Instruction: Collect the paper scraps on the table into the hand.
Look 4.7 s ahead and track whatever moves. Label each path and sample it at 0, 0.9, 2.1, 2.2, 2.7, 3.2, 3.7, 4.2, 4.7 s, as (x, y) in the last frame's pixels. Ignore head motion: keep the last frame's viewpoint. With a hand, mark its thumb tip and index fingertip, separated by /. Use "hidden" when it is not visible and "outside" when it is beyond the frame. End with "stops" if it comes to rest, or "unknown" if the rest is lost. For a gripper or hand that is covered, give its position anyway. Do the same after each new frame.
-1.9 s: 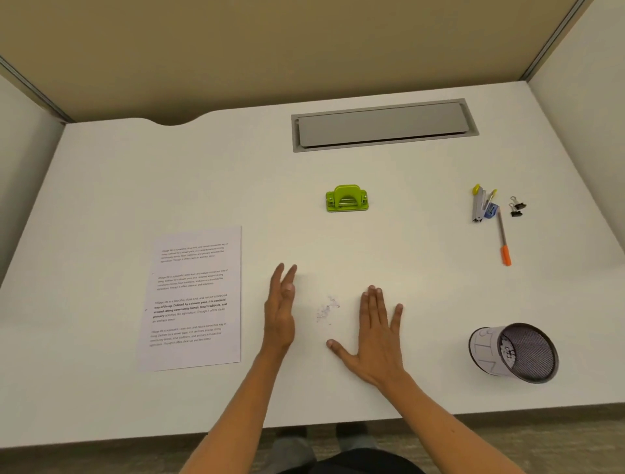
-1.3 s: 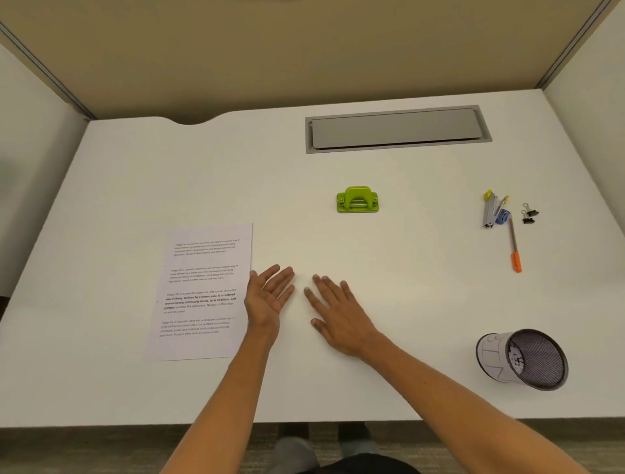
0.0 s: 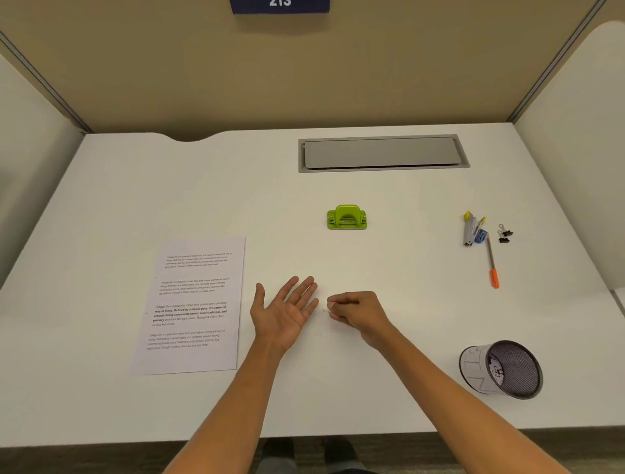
small white paper scraps: hidden (309, 317) (284, 315) (282, 316) (278, 310) (291, 307) (301, 300) (305, 302) (269, 311)
left hand: (267, 280)/(299, 281) (296, 278)/(333, 281) (268, 282)/(300, 281) (267, 283)/(299, 283) (265, 275)/(300, 275) (277, 272)/(311, 273) (287, 261)/(323, 267) (287, 265)/(323, 266) (253, 274)/(290, 274)
right hand: (331, 309)/(329, 303) (317, 306)/(306, 307) (319, 343)/(350, 324) (313, 344)/(344, 321) (296, 337)/(302, 303) (320, 354)/(321, 342) (316, 291)/(304, 287) (329, 284)/(322, 279) (319, 336)/(328, 319)

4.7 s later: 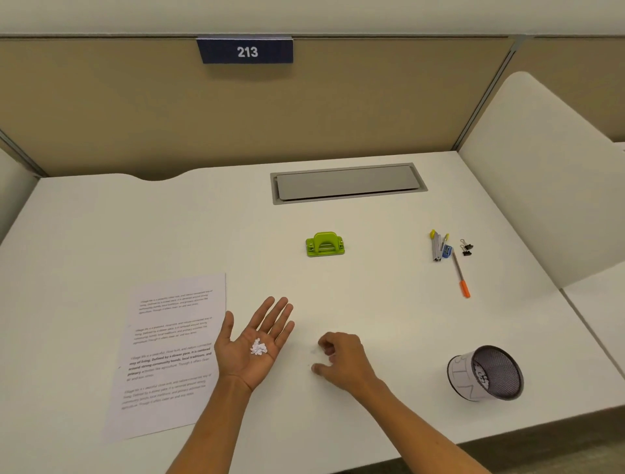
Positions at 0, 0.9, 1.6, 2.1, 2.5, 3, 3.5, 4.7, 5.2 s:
small white paper scraps: (258, 347) (259, 340) (263, 335) (280, 333) (267, 334) (263, 330) (270, 328) (277, 325) (295, 322)
left hand: (239, 310)/(276, 305) (243, 303)/(279, 301) (248, 298)/(283, 298) (266, 296)/(301, 300) (254, 298)/(287, 298) (248, 296)/(280, 294) (253, 295)/(285, 291) (259, 293)/(291, 290) (278, 288)/(311, 287)
right hand: (312, 366)/(318, 347) (298, 365)/(297, 353) (317, 346)/(316, 340) (290, 322)/(284, 314) (315, 316)/(307, 312) (323, 357)/(308, 351) (314, 364)/(308, 351) (314, 307)/(313, 313) (309, 298)/(305, 295)

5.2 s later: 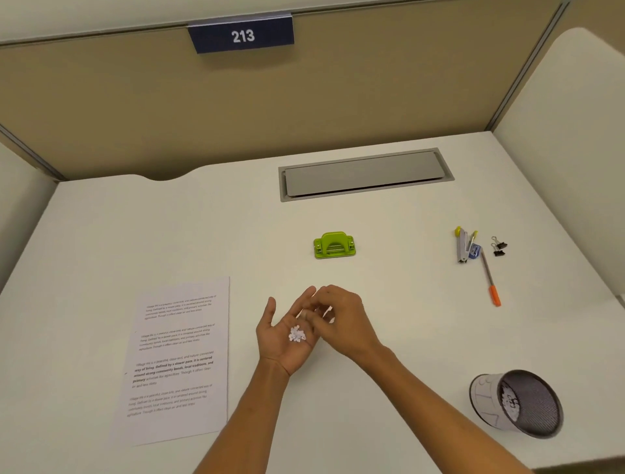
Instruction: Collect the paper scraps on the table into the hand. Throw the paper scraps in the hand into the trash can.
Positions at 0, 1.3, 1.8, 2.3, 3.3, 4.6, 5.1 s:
small white paper scraps: (297, 334) (284, 334) (293, 329) (305, 324) (404, 321) (517, 407) (517, 407)
left hand: (279, 297)/(315, 296) (264, 296)/(299, 298) (278, 291)/(311, 292) (295, 287)/(325, 290) (401, 282)/(434, 281) (624, 366)/(597, 357) outside/(550, 331)
right hand: (309, 312)/(304, 309) (309, 336)/(305, 347) (294, 323)/(297, 324) (350, 305)/(345, 309) (489, 273)/(470, 283) outside/(583, 326) (616, 381)/(585, 362)

